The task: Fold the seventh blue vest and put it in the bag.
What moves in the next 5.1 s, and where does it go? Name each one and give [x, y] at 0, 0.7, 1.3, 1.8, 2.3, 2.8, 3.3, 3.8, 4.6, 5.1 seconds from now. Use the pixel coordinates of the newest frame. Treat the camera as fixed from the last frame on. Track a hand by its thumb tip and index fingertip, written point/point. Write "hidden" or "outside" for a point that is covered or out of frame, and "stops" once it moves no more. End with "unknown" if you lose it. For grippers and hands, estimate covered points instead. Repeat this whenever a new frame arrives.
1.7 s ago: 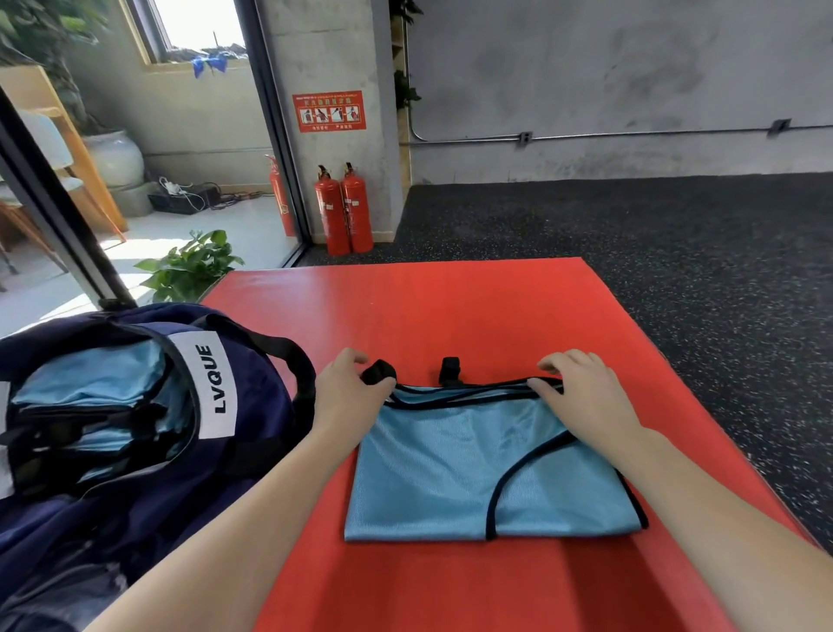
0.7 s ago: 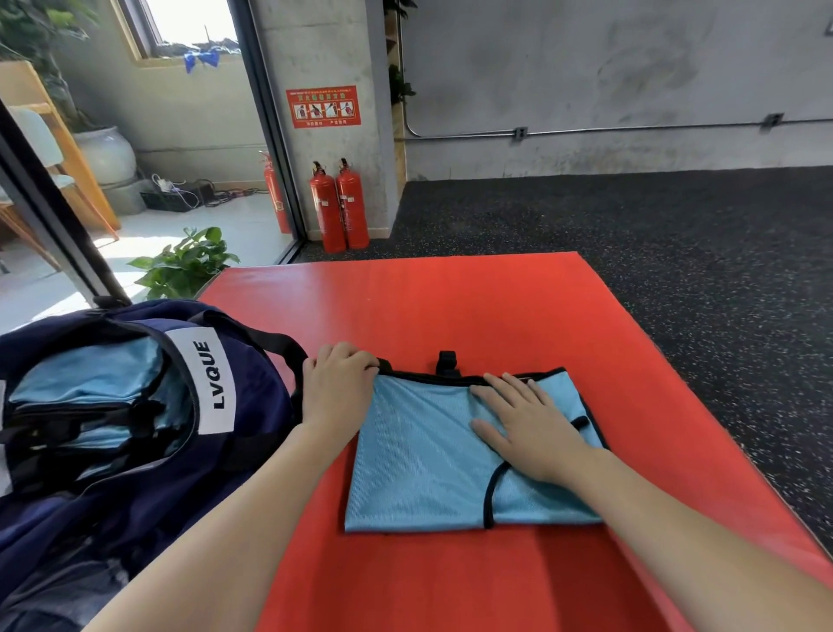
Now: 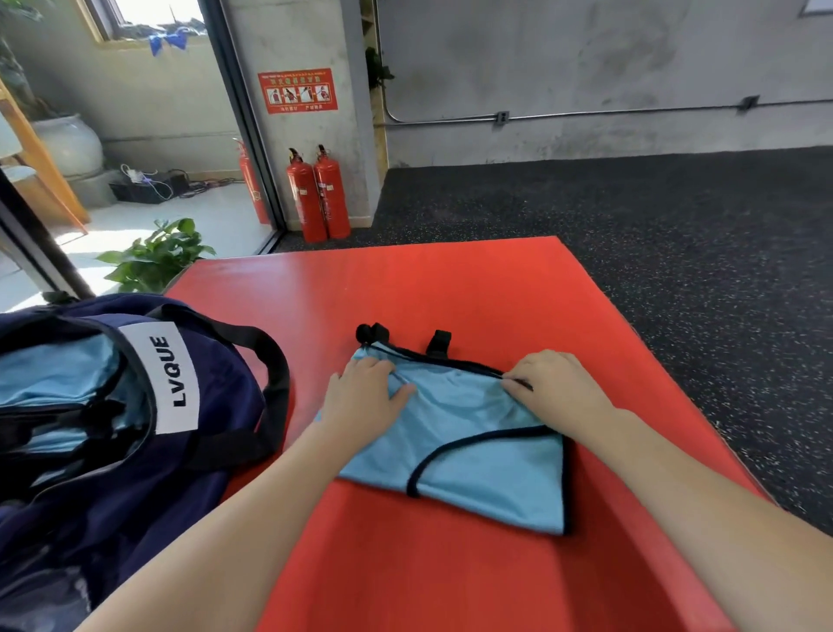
light blue vest with black trim: [456, 437] [450, 444] [456, 443] [450, 439] [452, 443] [481, 495] [492, 508] [484, 476] [487, 473] [479, 467]
left hand: [411, 382]/[391, 369] [513, 422]/[501, 380] [429, 564]/[431, 509] [418, 559]/[403, 506] [399, 529]/[395, 526] [391, 539]/[378, 557] [398, 452]/[390, 474] [394, 393]/[394, 411] [393, 456]/[401, 437] [414, 433]/[434, 426]
right hand: [502, 377]/[498, 379] [532, 480]/[544, 462] [531, 556]/[517, 526] [523, 526]/[543, 524] [520, 519]/[548, 520] [566, 538]/[580, 536] [539, 463]/[562, 470] [506, 410]/[511, 417] [512, 410]/[517, 375] [468, 511]/[486, 512]

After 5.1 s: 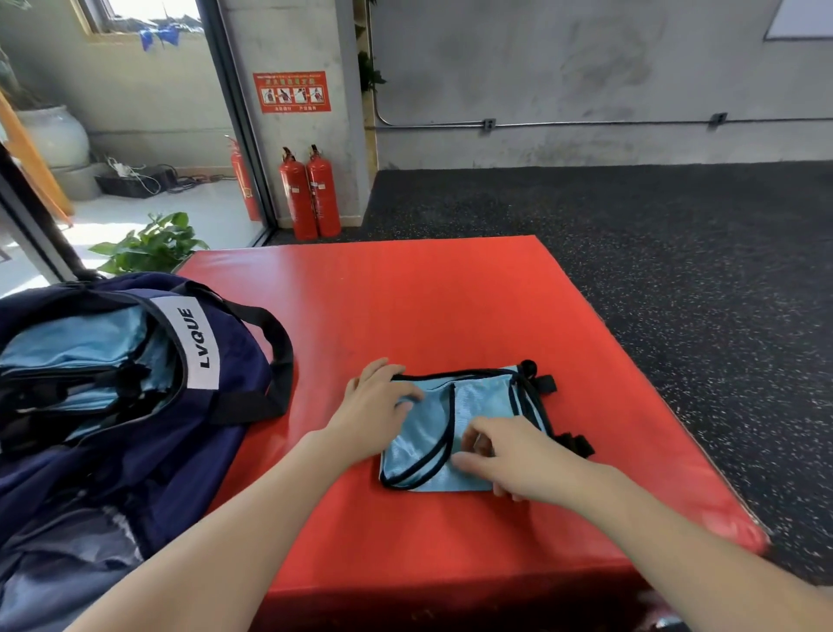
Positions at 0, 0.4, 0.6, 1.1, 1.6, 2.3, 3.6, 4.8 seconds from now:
light blue vest with black trim: [462, 424] [470, 395] [466, 394] [470, 391] [468, 384] [480, 412] [468, 416] [440, 429]
left hand: [406, 398]/[423, 394] [438, 437]/[436, 429] [435, 435]/[439, 424] [453, 459]/[444, 432] [445, 426]/[435, 432] [453, 401]/[439, 405] [442, 398]/[439, 410] [415, 403]/[427, 400]
right hand: [452, 455]/[468, 458] [495, 413]/[502, 388] [475, 439]/[478, 421] [476, 449]/[479, 449] [473, 449]/[482, 426] [513, 407]/[520, 413] [495, 382]/[510, 380] [469, 448]/[464, 426]

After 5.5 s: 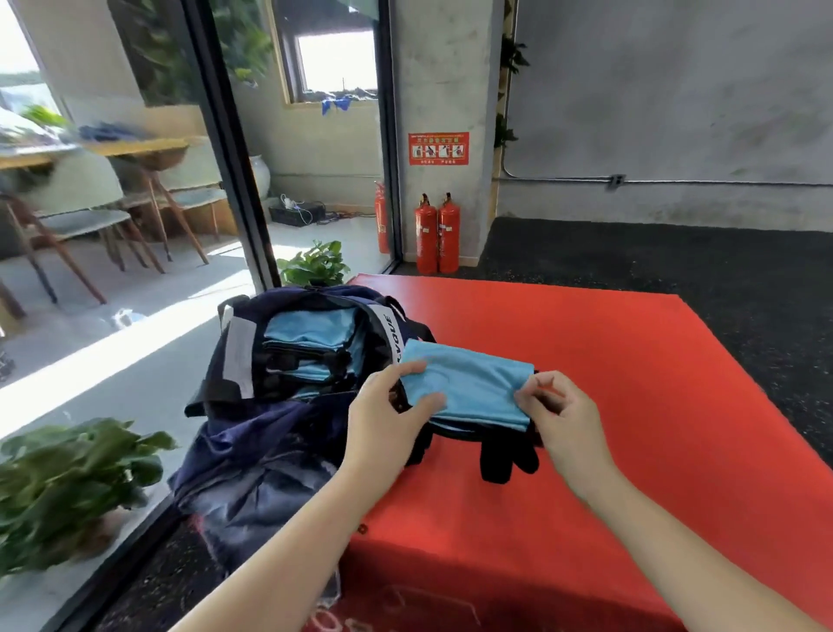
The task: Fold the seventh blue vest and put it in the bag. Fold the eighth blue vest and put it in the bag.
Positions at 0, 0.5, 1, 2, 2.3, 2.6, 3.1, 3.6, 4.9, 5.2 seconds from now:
light blue vest with black trim: [469, 391] [294, 348] [323, 315] [320, 332] [320, 332] [320, 332] [320, 332] [320, 332] hidden hidden
navy duffel bag: [299, 410] [299, 410] [299, 410] [274, 323] [304, 385] [297, 362] [299, 384] [412, 364] stops
left hand: [442, 396]/[428, 365] [270, 360]/[253, 343] [304, 314]/[295, 302] [242, 178]/[228, 180] [282, 297]/[268, 282] [278, 259]/[262, 241] [289, 318]/[276, 287] [499, 389]/[476, 335] outside outside
right hand: [519, 396]/[525, 402] [328, 355]/[330, 336] [344, 314]/[351, 303] [318, 187]/[356, 174] [331, 319]/[364, 299] [326, 279]/[359, 250] [332, 323]/[347, 302] [492, 384]/[495, 361] outside outside

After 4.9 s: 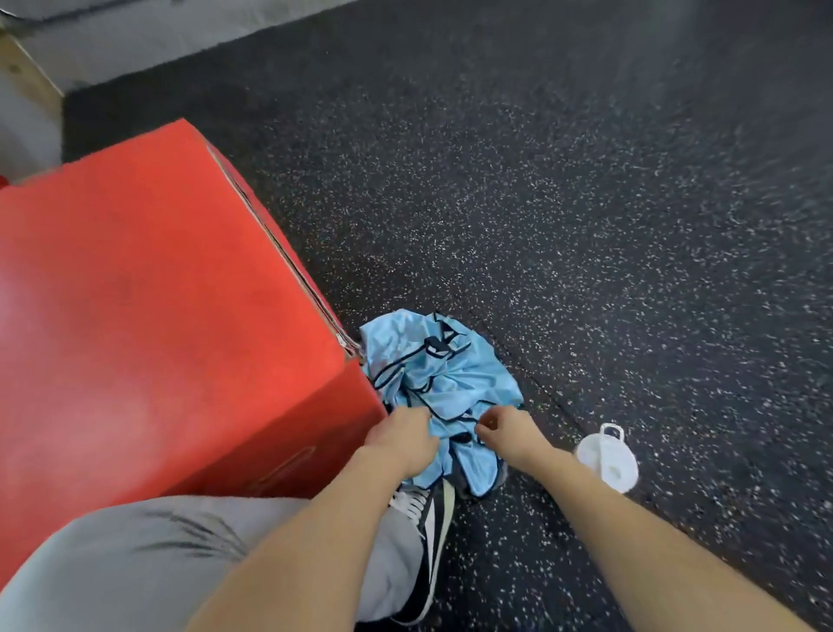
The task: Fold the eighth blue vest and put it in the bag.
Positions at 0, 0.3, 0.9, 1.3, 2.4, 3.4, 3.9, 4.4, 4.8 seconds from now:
light blue vest with black trim: [414, 352] [414, 352] [406, 360] [427, 369] hidden hidden hidden hidden hidden
left hand: [433, 435]/[424, 428] [436, 431]/[429, 420] [427, 417]/[421, 407] [423, 394]/[411, 365] unknown
right hand: [478, 430]/[481, 434] [446, 402]/[453, 394] [437, 371]/[442, 380] [459, 338]/[467, 352] unknown

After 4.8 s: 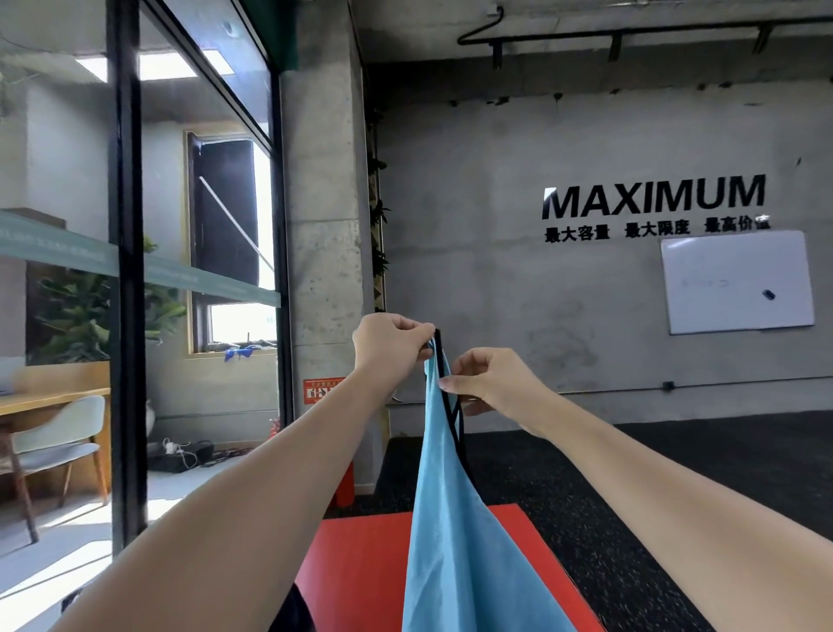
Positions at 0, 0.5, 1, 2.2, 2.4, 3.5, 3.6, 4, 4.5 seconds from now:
light blue vest with black trim: [462, 534] [433, 521] [443, 488] [423, 514] [424, 530] [438, 627] [438, 627] outside [434, 620]
left hand: [428, 325]/[426, 336] [392, 319]/[392, 332] [331, 336]/[336, 344] [337, 394]/[337, 405] [354, 421]/[354, 432] outside outside outside outside
right hand: [438, 382]/[447, 377] [416, 444]/[424, 445] [481, 396]/[492, 404] [480, 405]/[476, 405] [473, 433]/[470, 435] outside outside outside outside

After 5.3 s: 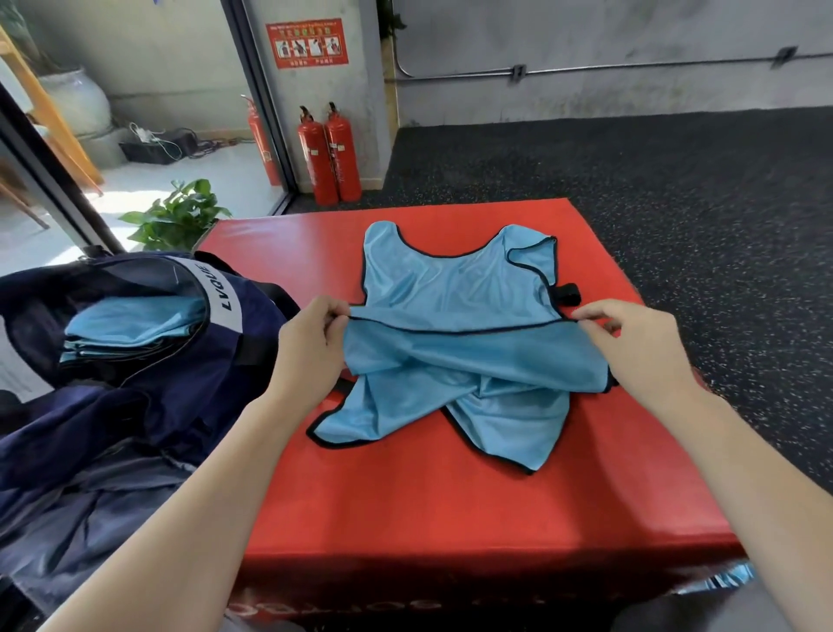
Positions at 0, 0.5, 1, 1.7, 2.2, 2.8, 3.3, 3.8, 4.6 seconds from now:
light blue vest with black trim: [462, 332] [462, 340] [461, 338] [466, 343] [463, 351] [468, 341] [467, 346] [470, 359] [471, 372]
left hand: [337, 319]/[346, 315] [358, 387]/[367, 378] [389, 449]/[378, 426] [351, 409]/[353, 417] [534, 445]/[512, 415] [467, 403]/[474, 395] [331, 412]/[343, 404] [328, 462]/[331, 452] [383, 412]/[388, 403]
right hand: [586, 323]/[573, 316] [528, 410]/[528, 393] [520, 442]/[520, 442] [622, 407]/[619, 405] [606, 403]/[609, 410] [647, 404]/[638, 399] [662, 400]/[650, 394] [671, 445]/[655, 438] [540, 399]/[548, 420]

